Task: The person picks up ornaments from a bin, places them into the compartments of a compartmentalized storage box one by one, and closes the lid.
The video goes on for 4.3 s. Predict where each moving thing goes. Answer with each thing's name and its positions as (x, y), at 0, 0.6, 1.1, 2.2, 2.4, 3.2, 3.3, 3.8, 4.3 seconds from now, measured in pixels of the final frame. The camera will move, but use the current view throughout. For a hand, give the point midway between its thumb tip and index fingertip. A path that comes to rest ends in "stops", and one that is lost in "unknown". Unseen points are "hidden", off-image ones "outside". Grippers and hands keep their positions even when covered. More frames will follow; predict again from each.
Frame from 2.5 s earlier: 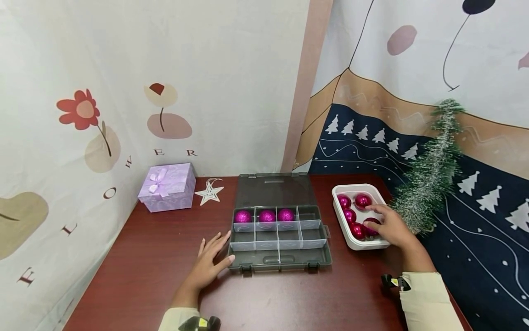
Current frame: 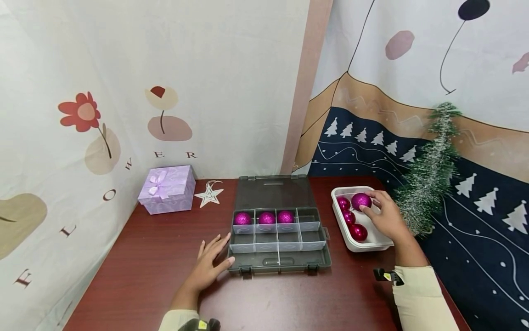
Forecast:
glittery purple ball ornament: (361, 202) (346, 201) (332, 202) (311, 211) (310, 213) (307, 216) stops
right hand: (357, 201) (342, 198) (328, 200) (306, 207) (306, 209) (303, 214) (303, 214) (303, 212) (308, 210)

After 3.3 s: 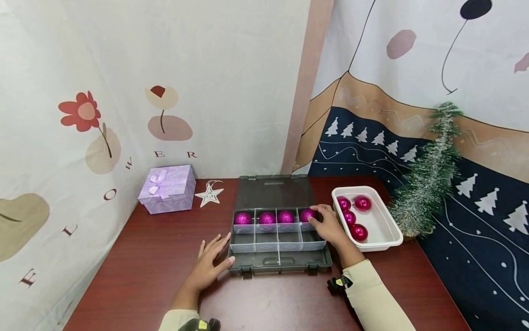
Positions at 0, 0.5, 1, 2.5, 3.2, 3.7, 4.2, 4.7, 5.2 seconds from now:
shiny magenta ball ornament: (350, 218) (350, 218) (350, 218) (350, 218) (350, 217) (350, 216) (353, 215) (355, 212) (352, 204)
right hand: (303, 214) (304, 212) (309, 210) (347, 209) (343, 217) (342, 216) (350, 214) (352, 211) (348, 205)

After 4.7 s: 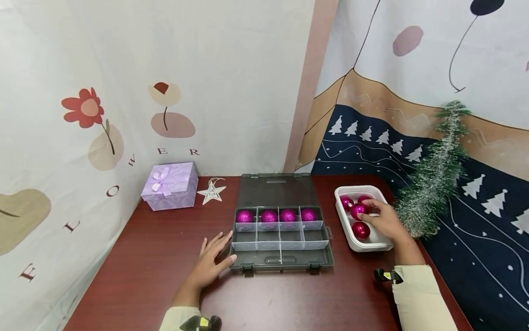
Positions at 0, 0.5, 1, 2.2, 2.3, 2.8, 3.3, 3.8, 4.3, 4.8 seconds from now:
shiny magenta ball ornament: (358, 211) (355, 204) (339, 202) (282, 210) (278, 212) (262, 216) (255, 222) (248, 224) (245, 230) (244, 234)
right hand: (354, 211) (351, 205) (334, 201) (274, 210) (269, 212) (254, 217) (248, 222) (240, 224) (237, 230) (236, 234)

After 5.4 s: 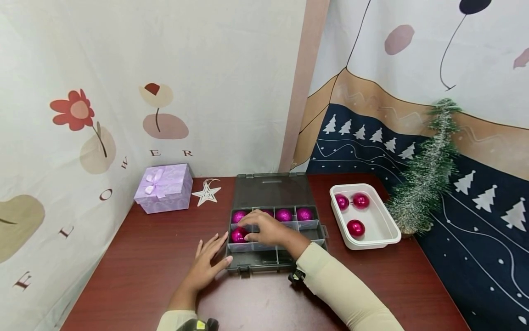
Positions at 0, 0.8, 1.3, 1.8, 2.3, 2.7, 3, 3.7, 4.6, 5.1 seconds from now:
shiny magenta ball ornament: (355, 228) (355, 228) (355, 228) (355, 228) (355, 228) (355, 228) (355, 228) (355, 226) (359, 208) (356, 205)
right hand: (233, 233) (268, 219) (299, 217) (323, 214) (345, 215) (347, 220) (347, 225) (348, 226) (348, 212) (346, 208)

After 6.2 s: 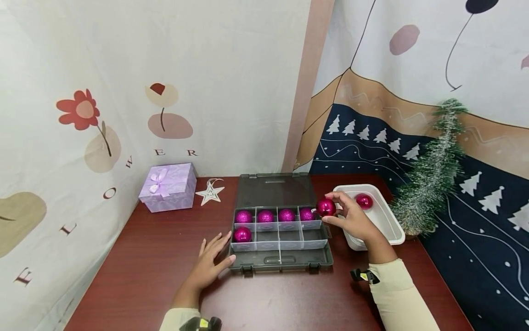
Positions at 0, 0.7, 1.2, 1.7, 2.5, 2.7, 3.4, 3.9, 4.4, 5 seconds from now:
shiny magenta ball ornament: (326, 208) (298, 211) (284, 214) (272, 223) (267, 230) (267, 231) (265, 235) stops
right hand: (318, 208) (288, 213) (275, 215) (262, 224) (258, 231) (258, 232) (259, 232) (276, 221) (306, 211) (329, 205)

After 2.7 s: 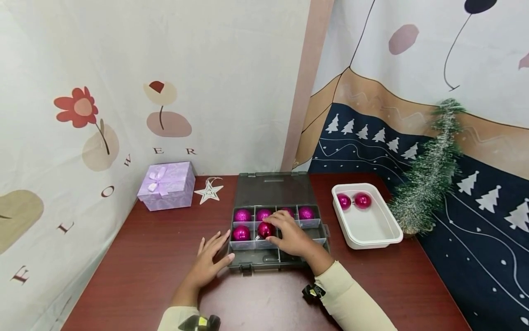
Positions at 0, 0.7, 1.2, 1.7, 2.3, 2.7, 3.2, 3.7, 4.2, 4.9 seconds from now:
right hand: (257, 231) (258, 231) (275, 220) (305, 210) (327, 204) (338, 202) (338, 201) (335, 200) (336, 202) (338, 208)

